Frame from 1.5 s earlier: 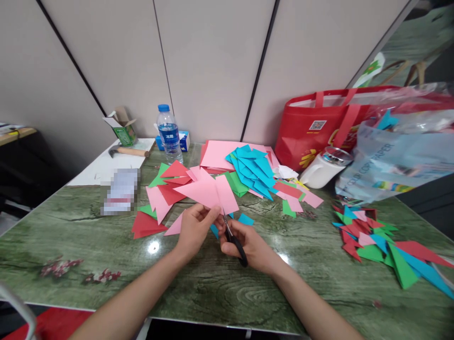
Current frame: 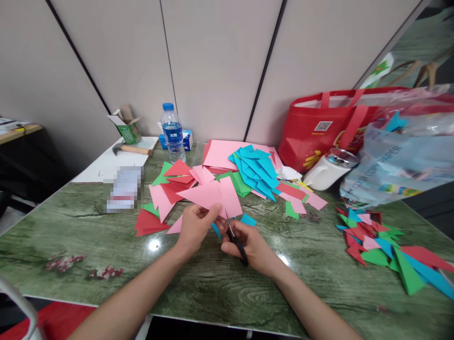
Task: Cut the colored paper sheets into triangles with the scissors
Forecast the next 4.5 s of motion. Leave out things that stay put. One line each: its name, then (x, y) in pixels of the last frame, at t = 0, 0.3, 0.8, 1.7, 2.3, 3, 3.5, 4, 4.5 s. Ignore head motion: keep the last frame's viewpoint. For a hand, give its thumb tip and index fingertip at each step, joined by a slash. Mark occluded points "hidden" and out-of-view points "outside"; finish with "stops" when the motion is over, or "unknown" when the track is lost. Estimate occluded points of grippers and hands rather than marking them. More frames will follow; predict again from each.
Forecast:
folded pink paper sheet: (212, 196) (212, 197) (212, 197) (216, 200) (217, 200) (218, 201) (218, 201) (220, 206) (220, 207)
left hand: (223, 206)/(222, 217) (222, 206)/(222, 216) (223, 206)/(224, 217) (228, 211)/(227, 224) (228, 210)/(227, 224) (230, 212)/(227, 227) (223, 205)/(221, 219) (225, 208)/(224, 219) (225, 210)/(224, 224)

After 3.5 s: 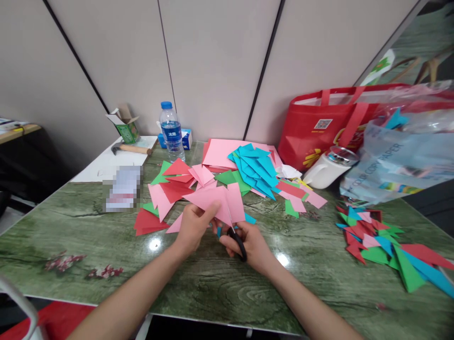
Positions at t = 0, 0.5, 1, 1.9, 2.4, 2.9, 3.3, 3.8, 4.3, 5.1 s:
black-handled scissors: (236, 237) (238, 241) (239, 242) (241, 243) (241, 240) (241, 236) (260, 215) (248, 216) (279, 200) (249, 212)
folded pink paper sheet: (217, 200) (219, 205) (219, 206) (220, 208) (220, 211) (220, 211) (221, 213) (213, 206) (222, 212) (209, 217)
small pink paper offcut: hidden hidden hidden hidden (242, 214) (242, 220) (249, 210) (244, 212) (281, 198) (304, 211)
small blue paper rectangle: (250, 220) (250, 220) (250, 220) (250, 220) (250, 220) (250, 220) (250, 220) (250, 220) (250, 220) (229, 214)
left hand: (222, 204)/(220, 218) (224, 207)/(223, 218) (224, 209)/(223, 223) (226, 211)/(222, 226) (228, 213)/(225, 227) (229, 213)/(225, 224) (230, 215)/(226, 226) (220, 209)/(212, 204) (219, 216)/(221, 205) (243, 256)/(250, 239)
right hand: (217, 240)/(224, 235) (216, 247)/(223, 233) (217, 241)/(223, 237) (218, 239)/(225, 229) (220, 237)/(231, 230) (222, 236)/(231, 231) (248, 209)/(250, 213) (245, 215)/(246, 204) (277, 199)/(279, 192) (238, 211)/(241, 202)

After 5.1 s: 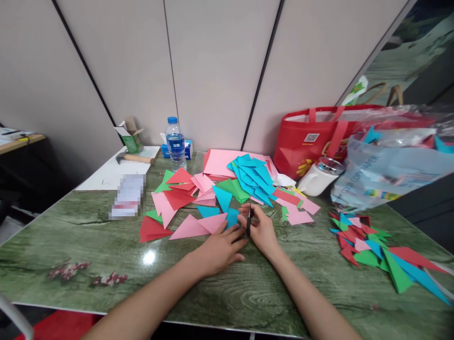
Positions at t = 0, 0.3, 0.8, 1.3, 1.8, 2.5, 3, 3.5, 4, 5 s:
black-handled scissors: (250, 217) (243, 213) (238, 185) (246, 221) (234, 236) (234, 237) (233, 240) stops
folded pink paper sheet: (212, 223) (197, 221) (206, 230) stops
small blue paper rectangle: (232, 218) (219, 212) (218, 218) (215, 227) stops
large folded green paper: (233, 190) (233, 190) (227, 186) (222, 204) (217, 185) (224, 193) stops
large folded blue paper: hidden hidden (258, 194) (243, 191) (256, 211) stops
left hand: (245, 261)/(251, 244) (226, 228)/(228, 225) (229, 234)/(229, 217) (221, 206)/(222, 208) (210, 196)/(205, 196) (224, 209)/(221, 211) stops
right hand: (239, 217)/(241, 209) (237, 213)/(236, 204) (234, 184)/(236, 177) (234, 219)/(239, 209) (219, 244)/(219, 229) (222, 243)/(219, 234) (219, 245)/(217, 236) (219, 245)/(217, 237) (219, 245)/(219, 239) (217, 242)/(220, 241)

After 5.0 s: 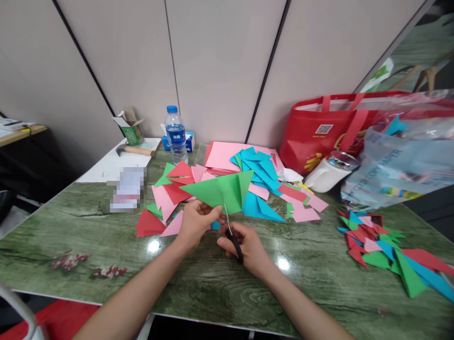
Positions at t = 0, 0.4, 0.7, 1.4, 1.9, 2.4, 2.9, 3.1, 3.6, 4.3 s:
large folded green paper: (223, 191) (224, 191) (225, 194) (226, 195) (227, 196) (227, 195) (225, 195) (229, 199) stops

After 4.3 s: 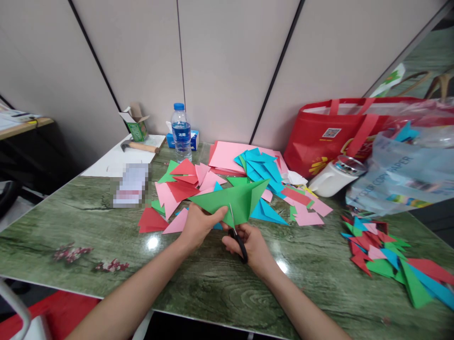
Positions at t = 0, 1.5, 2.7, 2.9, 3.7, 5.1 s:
large folded green paper: (233, 201) (224, 200) (235, 207) stops
left hand: (229, 208)/(226, 208) (222, 199)/(218, 198) (233, 211)/(229, 199) (232, 212)/(229, 199) (228, 207)/(223, 210) (230, 205)/(226, 215)
right hand: (219, 241)/(225, 233) (225, 250)/(223, 226) (220, 238)/(225, 237) (221, 238)/(226, 237) (219, 239)/(226, 236) (222, 235)/(230, 236)

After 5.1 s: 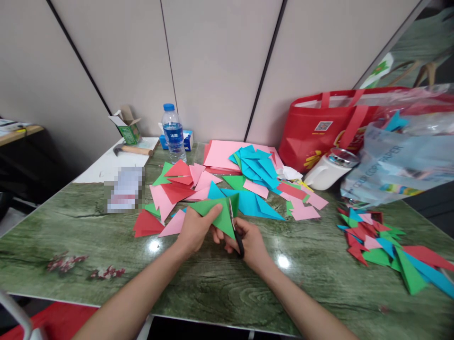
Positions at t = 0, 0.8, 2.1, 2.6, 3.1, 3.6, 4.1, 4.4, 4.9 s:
black-handled scissors: (236, 232) (245, 223) (248, 220) (257, 215) (253, 222) (243, 231) (238, 237) stops
large folded green paper: (231, 207) (226, 222) (232, 238) (234, 221) (235, 238) (206, 183) (223, 195) stops
small green paper triangle: (215, 212) (195, 196) stops
left hand: (224, 205)/(220, 215) (228, 217)/(232, 212) (228, 211)/(223, 206) (231, 216)/(226, 220) (232, 237)/(230, 241) (215, 196)/(214, 203) (228, 214)/(222, 219) stops
right hand: (218, 235)/(226, 236) (231, 218)/(239, 209) (233, 221)/(238, 211) (239, 215)/(244, 206) (234, 225)/(239, 213) (229, 231)/(228, 219) (224, 243)/(221, 230) stops

